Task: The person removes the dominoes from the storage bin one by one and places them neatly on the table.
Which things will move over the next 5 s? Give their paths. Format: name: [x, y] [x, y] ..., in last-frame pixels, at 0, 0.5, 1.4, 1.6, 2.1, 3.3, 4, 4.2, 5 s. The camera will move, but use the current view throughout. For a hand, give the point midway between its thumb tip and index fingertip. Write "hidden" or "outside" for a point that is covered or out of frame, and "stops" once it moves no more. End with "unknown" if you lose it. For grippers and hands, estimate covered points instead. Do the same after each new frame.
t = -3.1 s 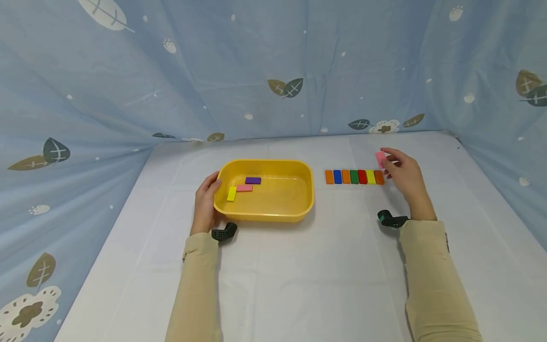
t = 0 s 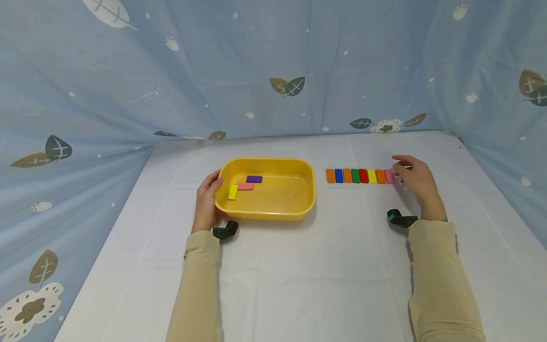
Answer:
yellow domino: [232, 192] [232, 192] [232, 192] [232, 192] [232, 192] [232, 192] [232, 192] [232, 192] [247, 195]
right hand: [396, 159] [384, 150] [340, 155] [329, 159] [301, 176] [259, 204] [230, 194] [229, 197] [252, 200]

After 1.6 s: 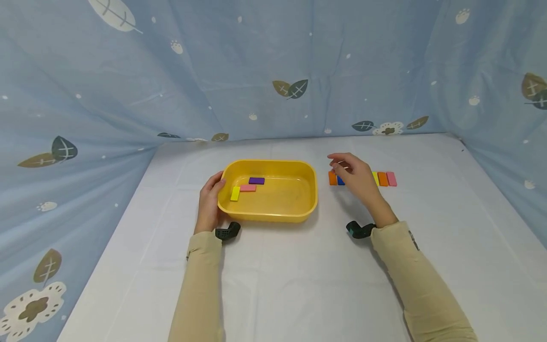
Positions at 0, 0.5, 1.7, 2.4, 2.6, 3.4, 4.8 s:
pink domino: [248, 188] [248, 188] [248, 188] hidden hidden hidden [271, 192]
yellow domino: [235, 193] [235, 193] [235, 193] [235, 193] [235, 193] [249, 197] [250, 198]
right hand: [332, 161] [303, 178] [262, 205] [233, 196] [232, 198] [254, 201] [264, 196]

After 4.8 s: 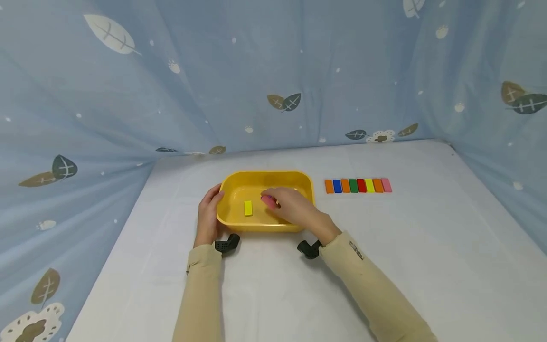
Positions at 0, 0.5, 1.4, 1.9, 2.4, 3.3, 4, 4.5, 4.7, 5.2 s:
pink domino: [269, 201] [271, 202] [293, 183] [308, 177] [342, 166] [361, 169] [394, 178] [396, 182] stops
right hand: [262, 206] [265, 204] [289, 182] [306, 173] [342, 161] [361, 164] [399, 172] [399, 177] stops

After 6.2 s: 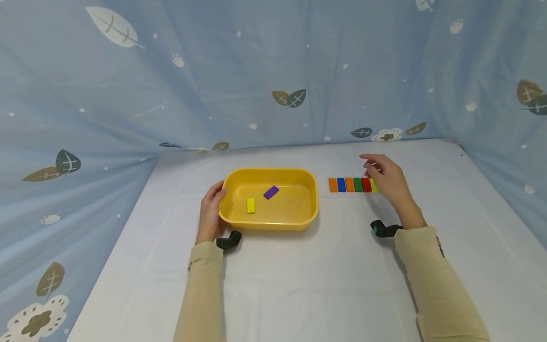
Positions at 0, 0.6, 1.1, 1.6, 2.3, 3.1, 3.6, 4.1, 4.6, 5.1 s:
right hand: [365, 160] [301, 188] [269, 201] [249, 200] [240, 212] [245, 217] [250, 220] [252, 224] [253, 224] [241, 222]

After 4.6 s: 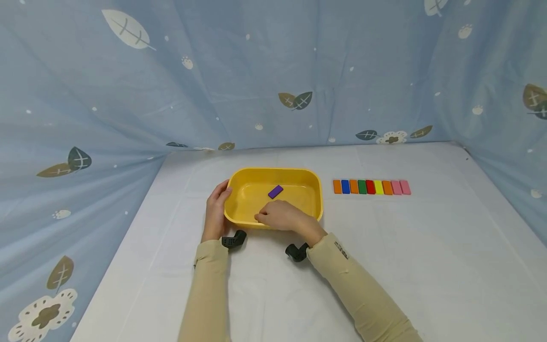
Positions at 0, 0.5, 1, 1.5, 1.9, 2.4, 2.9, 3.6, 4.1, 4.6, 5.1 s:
yellow domino: hidden hidden [261, 205] [287, 201] [301, 197] [308, 189] [322, 179] [369, 170] [396, 166] [417, 180] [422, 182]
right hand: [258, 223] [246, 221] [253, 209] [279, 202] [292, 199] [302, 190] [319, 173] [363, 161] [398, 163] [425, 177] [427, 180]

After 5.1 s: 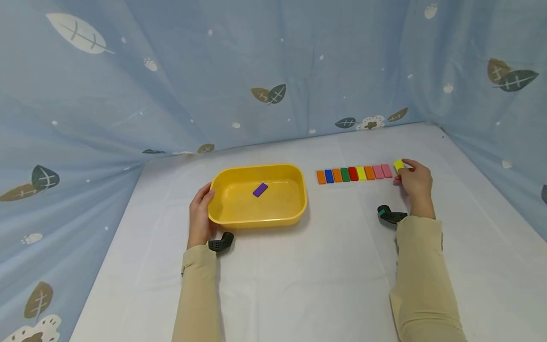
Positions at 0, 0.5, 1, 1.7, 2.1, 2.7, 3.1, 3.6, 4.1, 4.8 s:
right hand: [405, 163] [409, 167] [404, 168] [401, 168] [402, 162] [357, 143] [301, 159] [268, 186] [251, 199] [250, 201]

